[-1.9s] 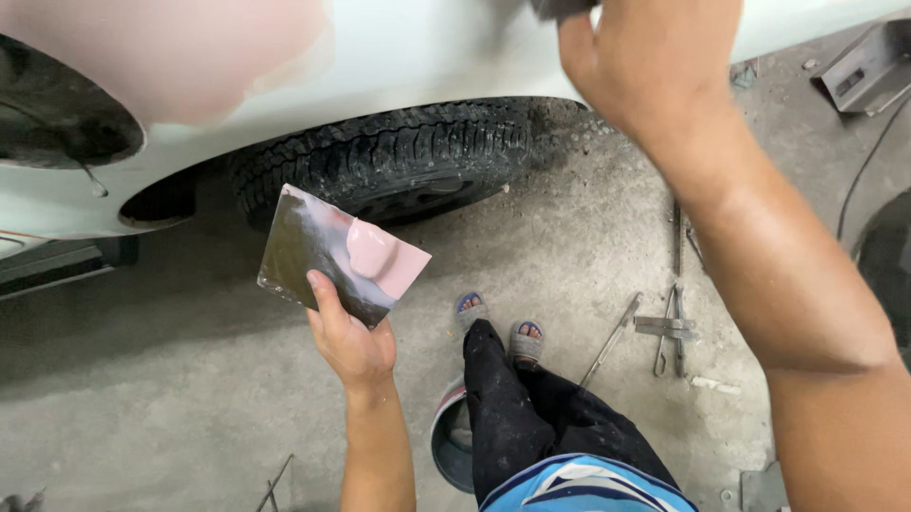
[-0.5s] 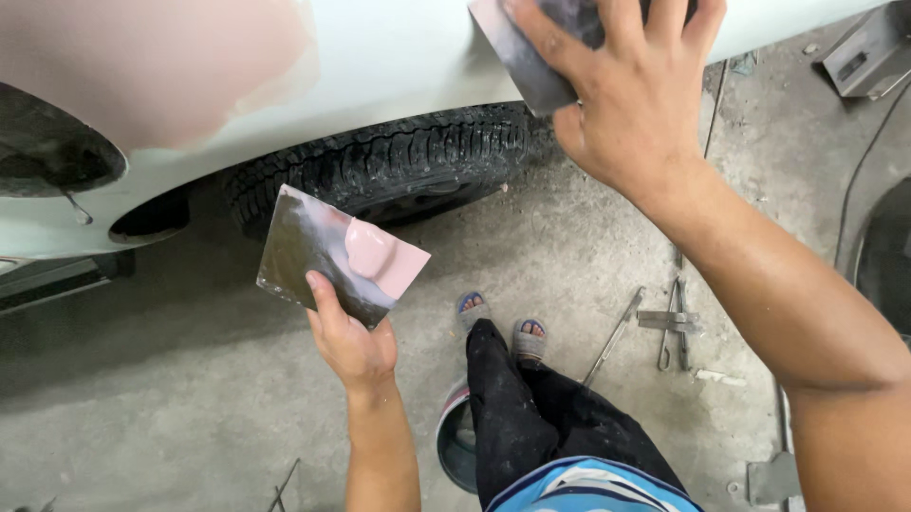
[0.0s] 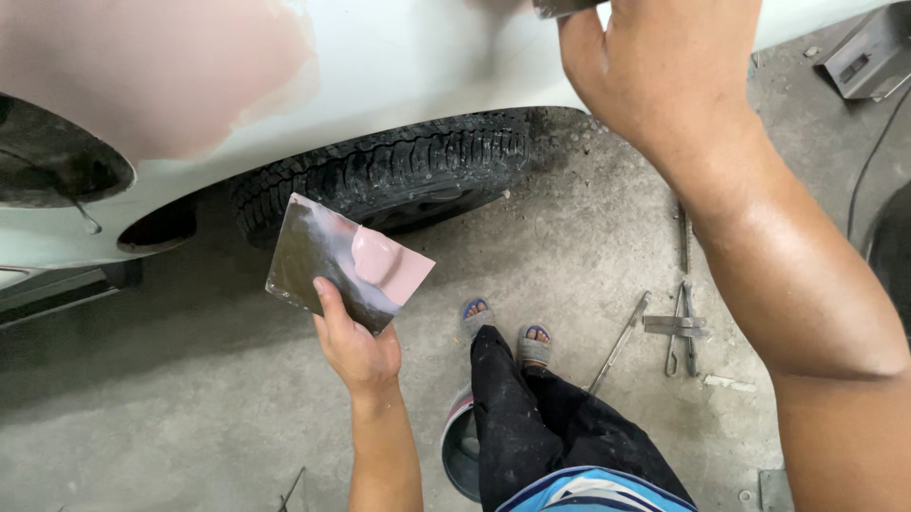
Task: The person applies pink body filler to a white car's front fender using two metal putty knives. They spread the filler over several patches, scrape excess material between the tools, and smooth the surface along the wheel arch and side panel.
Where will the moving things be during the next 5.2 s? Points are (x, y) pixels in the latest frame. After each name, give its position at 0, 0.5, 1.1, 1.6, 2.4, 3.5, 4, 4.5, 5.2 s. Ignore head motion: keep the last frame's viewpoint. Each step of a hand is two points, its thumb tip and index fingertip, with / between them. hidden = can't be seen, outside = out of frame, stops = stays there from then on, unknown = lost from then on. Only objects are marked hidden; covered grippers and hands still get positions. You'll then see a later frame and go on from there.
grey smeared metal putty knife: (554, 32) (554, 23) (571, 27) (584, 29) (622, 11) (567, 37) (655, 34) (634, 6) outside

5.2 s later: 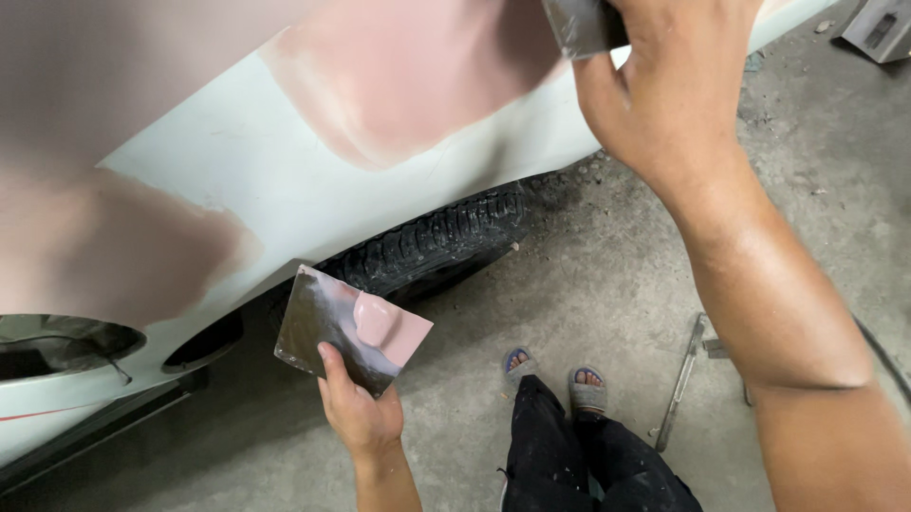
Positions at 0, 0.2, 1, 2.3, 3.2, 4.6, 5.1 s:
metal putty knife with dark face and pink filler blob: (349, 327) (344, 328) (324, 244) (287, 244) (297, 251) (275, 268) (271, 268)
grey smeared metal putty knife: (584, 21) (574, 57) (550, 150) (604, 60) (637, 18) (551, 61) (607, 70)
left hand: (321, 349)/(329, 315) (318, 349)/(328, 315) (357, 271)/(311, 243) (329, 279)/(258, 284) (336, 279)/(263, 286) (298, 313)/(245, 272) (286, 303)/(212, 273)

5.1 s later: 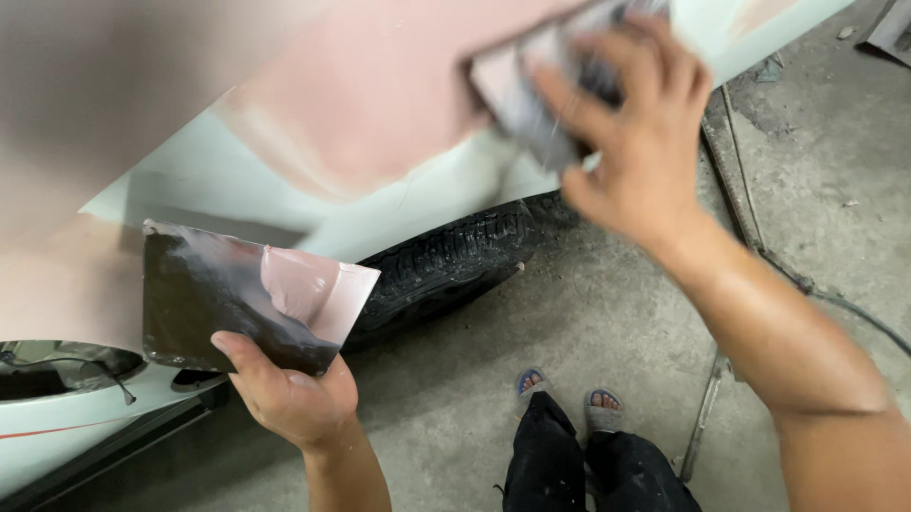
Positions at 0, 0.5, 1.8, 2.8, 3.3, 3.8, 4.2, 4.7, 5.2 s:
metal putty knife with dark face and pink filler blob: (249, 299) (268, 286) (327, 222) (256, 291) (258, 294) (262, 292) (259, 289) (348, 226) (279, 249)
grey smeared metal putty knife: (564, 78) (569, 39) (532, 250) (562, 78) (591, 113) (588, 39) (538, 139) (558, 203) (583, 95)
left hand: (262, 331)/(195, 307) (256, 333)/(205, 294) (338, 240)/(273, 231) (277, 327)/(198, 317) (252, 330)/(219, 294) (264, 331)/(199, 310) (311, 302)/(245, 325) (322, 276)/(336, 230) (270, 300)/(265, 252)
right hand: (580, 144)/(541, 83) (583, 75)/outside (563, 292)/(496, 268) (558, 133)/(537, 82) (565, 165)/(548, 114) (575, 80)/(580, 9) (522, 196)/(489, 148) (567, 259)/(515, 213) (586, 170)/(540, 116)

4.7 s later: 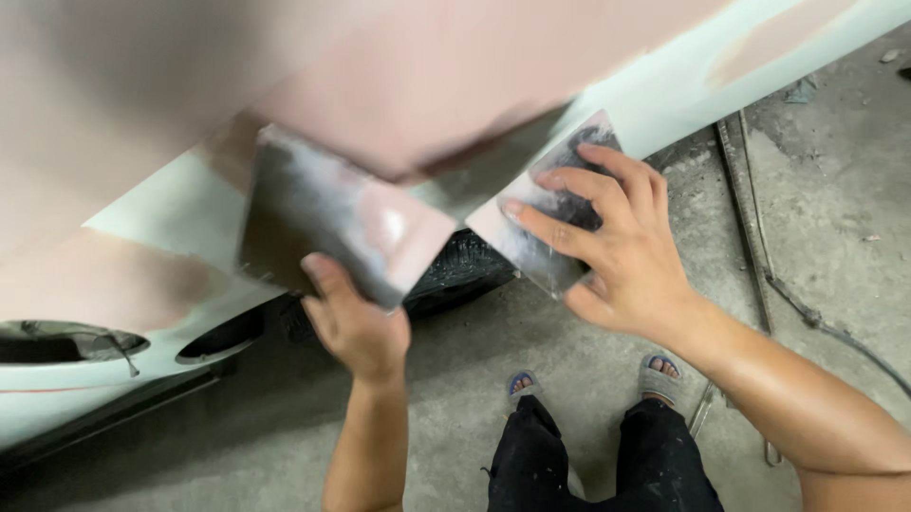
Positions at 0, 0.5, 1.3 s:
metal putty knife with dark face and pink filler blob: (337, 220) (266, 241) (267, 287)
grey smeared metal putty knife: (552, 206) (582, 95) (541, 128)
left hand: (307, 270)/(326, 223) (254, 292)/(254, 243) (330, 288)/(246, 328)
right hand: (560, 264)/(506, 214) (583, 173)/(534, 116) (524, 186)/(492, 139)

